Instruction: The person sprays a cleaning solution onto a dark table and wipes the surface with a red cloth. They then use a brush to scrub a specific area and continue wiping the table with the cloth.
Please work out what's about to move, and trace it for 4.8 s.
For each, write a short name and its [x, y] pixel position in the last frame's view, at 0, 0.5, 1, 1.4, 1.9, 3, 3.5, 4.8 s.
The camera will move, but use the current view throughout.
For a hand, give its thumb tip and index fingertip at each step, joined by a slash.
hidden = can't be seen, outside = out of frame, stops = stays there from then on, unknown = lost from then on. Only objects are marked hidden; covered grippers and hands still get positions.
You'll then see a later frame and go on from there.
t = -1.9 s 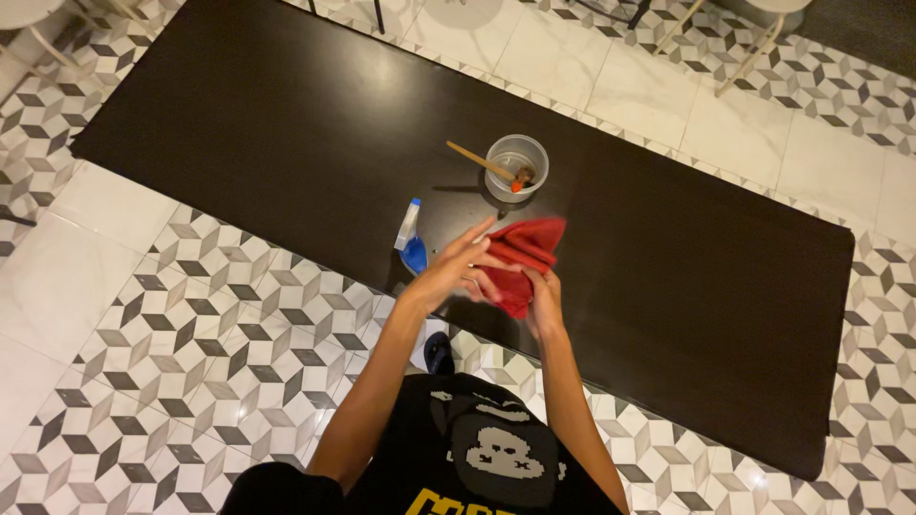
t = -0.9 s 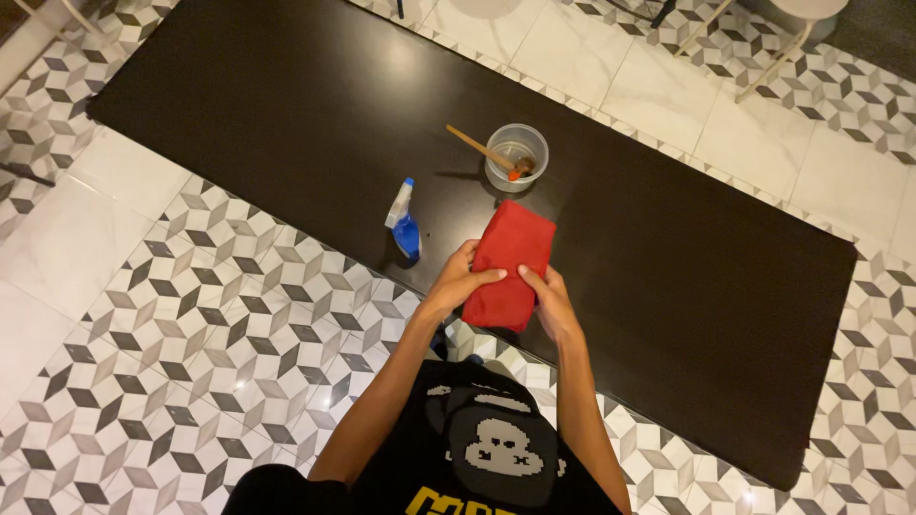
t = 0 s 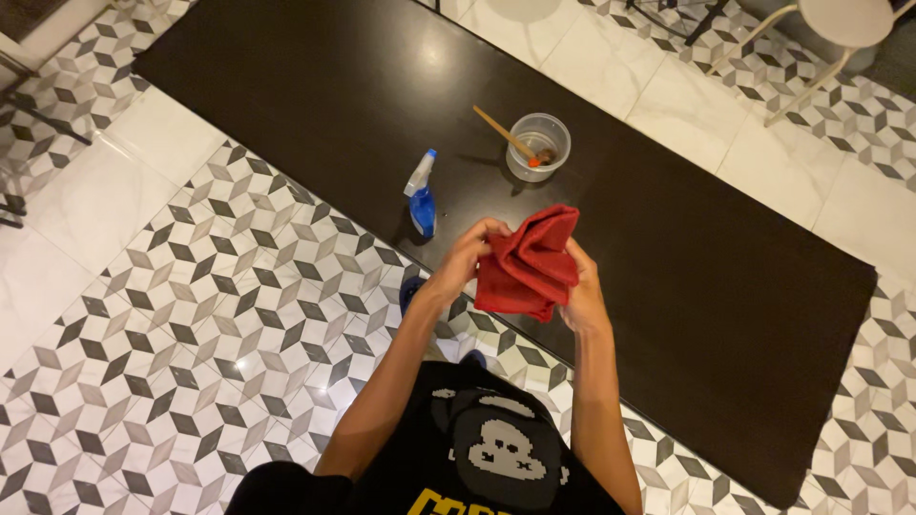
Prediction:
red cloth: [528, 263] [525, 279] [527, 264] [519, 263] [509, 259] [480, 271] [454, 268] [433, 189]
blue spray bottle: [421, 203] [421, 203] [421, 203] [421, 203] [421, 203] [421, 203] [421, 203] [479, 227]
left hand: [490, 250]/[508, 236] [483, 263]/[512, 251] [506, 296]/[499, 236] [495, 276]/[495, 235] [482, 279]/[502, 267] [478, 281]/[473, 257] [453, 273]/[450, 258] [446, 217]/[427, 185]
right hand: [547, 257]/[544, 233] [543, 265]/[543, 256] [546, 263]/[548, 251] [538, 266]/[536, 255] [572, 251]/[541, 239] [505, 267]/[501, 228] [478, 259]/[478, 246] [484, 235]/[492, 211]

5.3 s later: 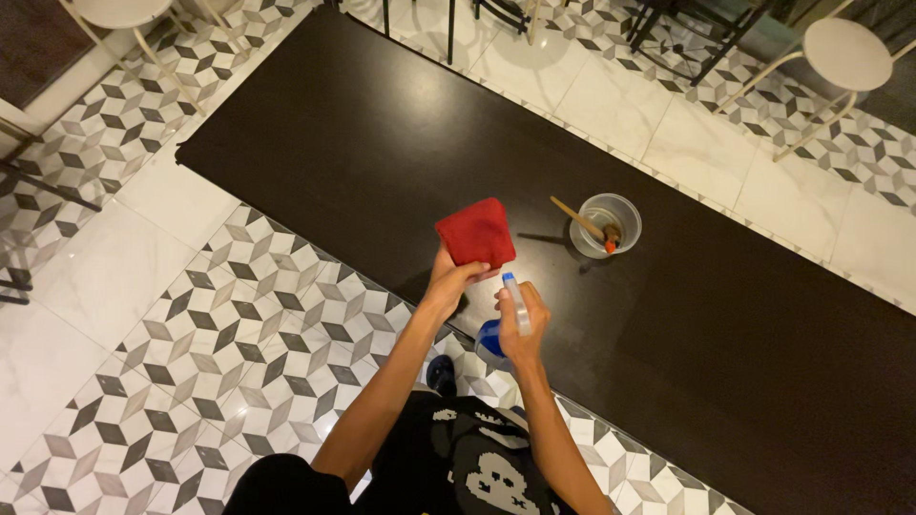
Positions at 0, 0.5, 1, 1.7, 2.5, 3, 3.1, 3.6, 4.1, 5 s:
red cloth: [477, 235] [493, 240] [494, 242] [485, 241] [466, 232] [511, 241] [533, 251] [619, 336] [632, 390] [682, 272]
blue spray bottle: [499, 329] [500, 329] [502, 333] [505, 329] [494, 278] [459, 243] [452, 237] stops
left hand: [485, 266]/[469, 226] [495, 276]/[489, 240] [496, 277]/[494, 246] [489, 276]/[487, 242] [472, 261]/[466, 233] [508, 273]/[509, 255] [526, 282]/[526, 257] [608, 349]/[607, 325] [613, 396]/[623, 360] [609, 254]/[608, 241]
right hand: [503, 290]/[501, 292] [509, 284]/[502, 298] [510, 284]/[503, 293] [516, 279]/[508, 288] [489, 264]/[503, 237] [511, 281]/[514, 261] [549, 286]/[537, 271] [660, 383]/[637, 338] [678, 410]/[651, 383] [702, 278]/[698, 270]

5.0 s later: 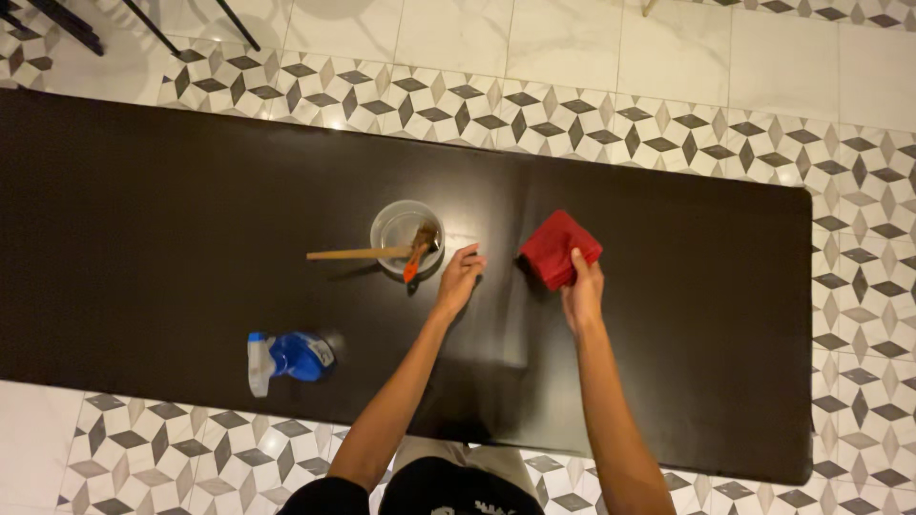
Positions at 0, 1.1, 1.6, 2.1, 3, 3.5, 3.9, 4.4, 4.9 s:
red cloth: [560, 249] [512, 159] [529, 166] [638, 179] [526, 156] [652, 177] [570, 162] [576, 162] [737, 189]
left hand: [483, 262]/[478, 243] [472, 213]/[468, 187] [473, 207]/[471, 186] [477, 207]/[472, 186] [477, 205]/[474, 183] [470, 207]/[465, 185] [470, 202]/[464, 180] [476, 202]/[473, 180] [458, 201]/[456, 188]
right hand: [579, 250]/[575, 237] [483, 180]/[505, 154] [503, 181]/[516, 148] [615, 193]/[636, 164] [504, 171]/[518, 141] [631, 185]/[651, 164] [539, 174]/[562, 147] [558, 179]/[570, 149] [712, 197]/[733, 173]

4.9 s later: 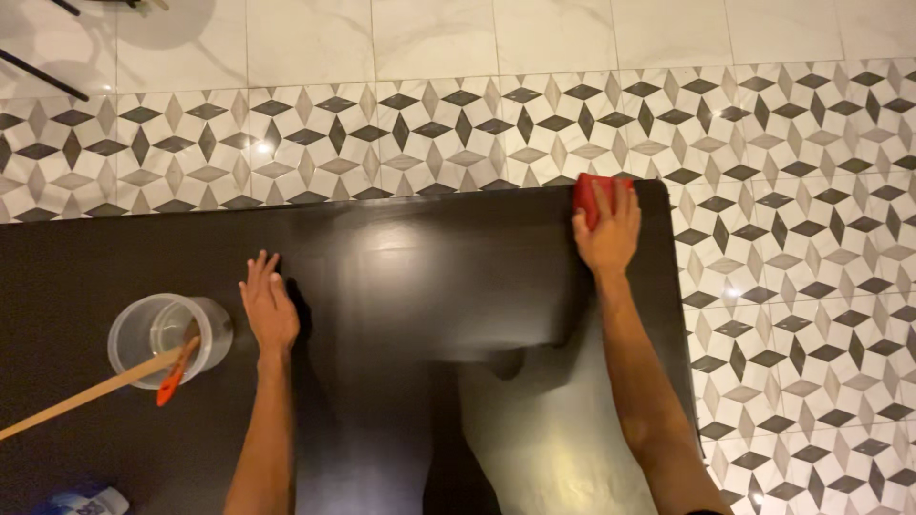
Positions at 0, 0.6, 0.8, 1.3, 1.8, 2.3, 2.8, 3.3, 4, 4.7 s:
red cloth: [604, 200] [535, 208] [514, 209] [665, 202] [635, 204] [422, 224] [487, 226] [444, 230] [448, 230] [477, 231]
left hand: [274, 275]/[276, 256] [476, 263]/[470, 232] [524, 254]/[504, 222] [542, 257]/[529, 226] [313, 275]/[299, 252] [290, 283]/[287, 257] [296, 300]/[290, 268] stops
right hand: [580, 213]/[597, 183] [504, 232]/[523, 194] [503, 241]/[501, 198] [639, 215]/[661, 185] [602, 215]/[625, 184] [394, 249]/[404, 209] [464, 243]/[479, 210] [414, 241]/[437, 213] [427, 243]/[441, 214] [443, 241]/[468, 212]

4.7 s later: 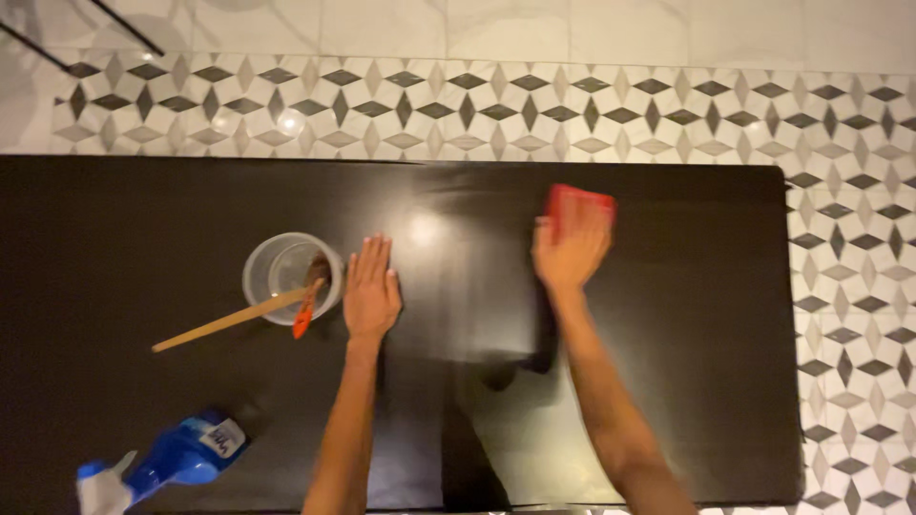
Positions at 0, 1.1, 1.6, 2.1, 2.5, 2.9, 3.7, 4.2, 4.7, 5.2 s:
red cloth: [580, 213] [754, 222] [651, 221] [745, 232] [760, 244] [645, 236] [506, 246] [611, 261] [461, 262] [668, 269]
left hand: [391, 270]/[386, 237] [374, 267]/[363, 243] [391, 278]/[384, 253] [383, 292]/[378, 266] [394, 313]/[383, 277] [399, 313]/[391, 278] [399, 315]/[391, 279] [406, 317]/[398, 281] [400, 315]/[394, 279] [404, 314]/[402, 280]
right hand: [542, 221]/[572, 193] [726, 232]/[752, 207] [617, 235]/[642, 203] [714, 243]/[745, 216] [725, 246]/[758, 227] [610, 242]/[643, 218] [481, 264]/[498, 230] [579, 264]/[609, 244] [437, 281]/[450, 246] [643, 280]/[669, 254]

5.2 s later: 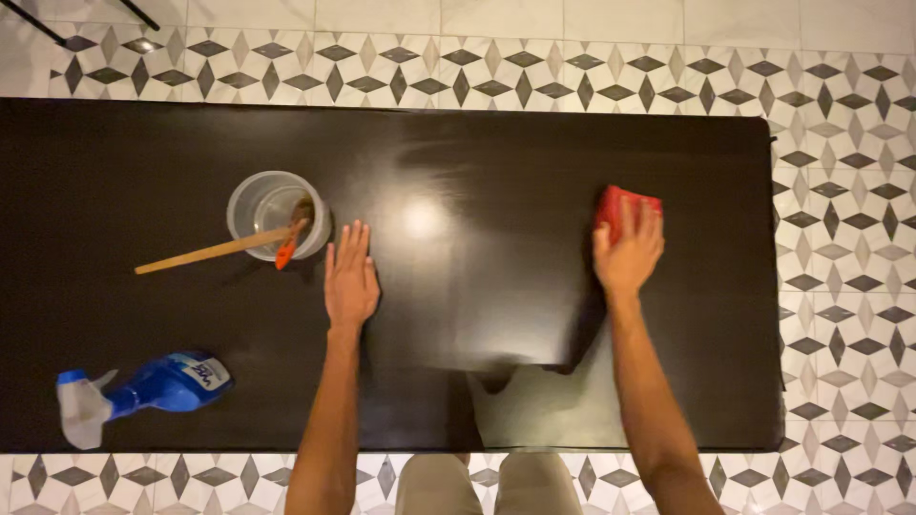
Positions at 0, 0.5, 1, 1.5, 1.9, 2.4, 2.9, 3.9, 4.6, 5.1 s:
red cloth: [627, 215] [650, 215] [571, 220] [712, 226] [715, 230] [576, 224] [631, 216] [417, 244] [558, 241] [425, 254]
left hand: [367, 260]/[364, 225] [387, 251]/[373, 223] [571, 263]/[559, 230] [702, 259]/[694, 229] [696, 261]/[693, 232] [560, 255]/[561, 231] [476, 251]/[470, 221] [352, 295]/[342, 262] stops
right hand: [603, 227]/[627, 199] [610, 222]/[643, 197] [552, 244]/[558, 208] [692, 241]/[707, 207] [684, 245]/[707, 211] [551, 248]/[568, 205] [601, 235]/[628, 200] [393, 267]/[406, 228] [529, 249]/[557, 223] [400, 277]/[413, 239]

